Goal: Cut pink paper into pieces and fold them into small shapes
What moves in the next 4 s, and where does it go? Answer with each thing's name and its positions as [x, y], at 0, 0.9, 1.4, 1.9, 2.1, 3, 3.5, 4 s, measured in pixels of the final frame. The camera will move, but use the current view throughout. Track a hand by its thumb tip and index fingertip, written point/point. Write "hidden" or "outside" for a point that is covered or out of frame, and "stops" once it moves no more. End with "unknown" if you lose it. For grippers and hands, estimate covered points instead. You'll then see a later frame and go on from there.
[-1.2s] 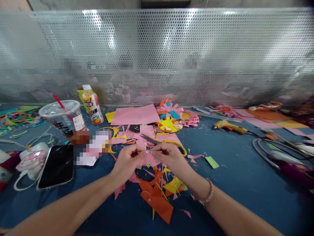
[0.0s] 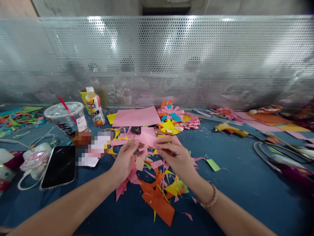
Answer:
small pink paper piece: [147, 140] [143, 146] [145, 147] [151, 155] [150, 155] [149, 147] [151, 148] [147, 151]
red and yellow scissors: hidden [162, 149] [161, 148] [171, 138] [170, 142] [174, 143] [176, 142] [172, 148]
left hand: [138, 141]/[139, 144] [143, 146]/[140, 144] [142, 145]/[139, 150] [146, 147]/[145, 153] [146, 148]/[145, 153] [144, 145]/[144, 148] [145, 148]/[143, 154] unknown
right hand: [158, 149]/[155, 147] [172, 157]/[171, 152] [175, 158]/[172, 152] [159, 149]/[164, 150] [153, 156]/[164, 154] [154, 151]/[163, 151] [154, 150]/[166, 150] [148, 154]/[156, 156]

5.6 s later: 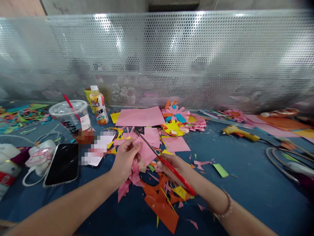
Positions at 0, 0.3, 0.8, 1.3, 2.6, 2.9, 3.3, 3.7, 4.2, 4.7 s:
red and yellow scissors: [162, 159] [162, 160] [163, 160] hidden [168, 162] stops
left hand: [142, 143]/[140, 146] [142, 143]/[140, 147] [142, 144]/[139, 147] [144, 148]/[143, 148] [145, 145]/[144, 150] [146, 146]/[144, 151] [147, 147]/[143, 151] [146, 146]/[142, 151] stops

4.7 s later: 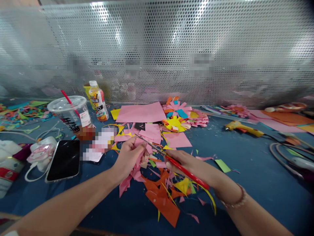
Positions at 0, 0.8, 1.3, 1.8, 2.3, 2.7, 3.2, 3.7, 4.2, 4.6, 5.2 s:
small pink paper piece: [142, 146] [141, 146] [141, 148] [145, 152] [150, 152] [154, 147] [152, 146] [154, 149] [155, 151] [154, 149] [154, 148]
red and yellow scissors: [169, 158] [168, 158] [170, 149] [162, 149] [168, 153] stops
left hand: [146, 142]/[143, 147] [146, 142]/[144, 147] [145, 141]/[143, 146] [145, 145]/[143, 149] [148, 146]/[144, 142] [154, 152]/[153, 147] [151, 147]/[152, 143] [152, 150]/[155, 145] [146, 150]/[149, 147] [151, 149]/[150, 144] [152, 150]/[147, 142]
right hand: [165, 164]/[162, 162] [163, 162]/[174, 166] [166, 151]/[172, 153] [161, 152]/[160, 152] [156, 154]/[156, 157] [155, 156]/[158, 158] [157, 150]/[163, 150] [157, 151]/[156, 144] [165, 149]/[163, 146] [159, 149]/[161, 145] [160, 148]/[160, 142]

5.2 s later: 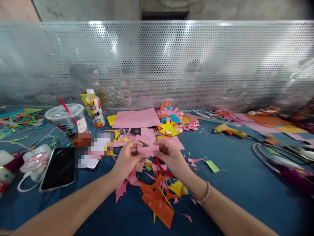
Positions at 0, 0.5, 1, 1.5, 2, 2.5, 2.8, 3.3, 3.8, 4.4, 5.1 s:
small pink paper piece: [148, 151] [149, 156] [147, 164] [151, 162] [149, 157] [149, 159] [149, 165] [147, 165] [152, 158] [149, 151] [149, 161]
left hand: [147, 153]/[142, 146] [149, 156]/[148, 158] [149, 156]/[147, 162] [151, 156]/[143, 162] [148, 153]/[143, 160] [150, 157]/[141, 161] [149, 156]/[145, 162] [145, 151]/[140, 161] [151, 159]/[147, 161] [147, 154]/[144, 157] [150, 157]/[145, 163]
right hand: [154, 151]/[154, 145] [155, 155]/[148, 143] [149, 154]/[149, 152] [159, 145]/[155, 142] [152, 151]/[158, 155] [153, 150]/[157, 155] [152, 153]/[154, 159] [149, 153]/[152, 160] [154, 148]/[157, 154] [149, 156]/[154, 158] [153, 151]/[152, 153]

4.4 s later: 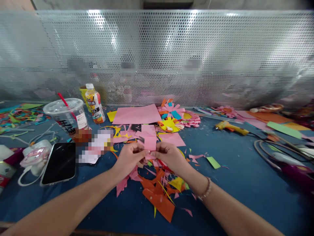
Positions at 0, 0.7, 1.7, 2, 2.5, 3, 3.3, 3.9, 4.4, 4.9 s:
small pink paper piece: [150, 147] [151, 157] [140, 139] [140, 142] [133, 138] [131, 135] [133, 136] stops
left hand: [148, 151]/[145, 153] [151, 153]/[146, 159] [141, 143]/[141, 140] [141, 141]/[136, 145] [137, 137]/[135, 138] [138, 136]/[135, 137] [139, 137]/[135, 137] stops
right hand: [150, 152]/[156, 155] [154, 147]/[153, 149] [168, 152]/[167, 148] [167, 158]/[164, 147] [160, 152]/[157, 140] [157, 158]/[150, 145] [156, 159]/[149, 145] [155, 159]/[149, 149] [155, 160]/[149, 147] [153, 154]/[151, 152]

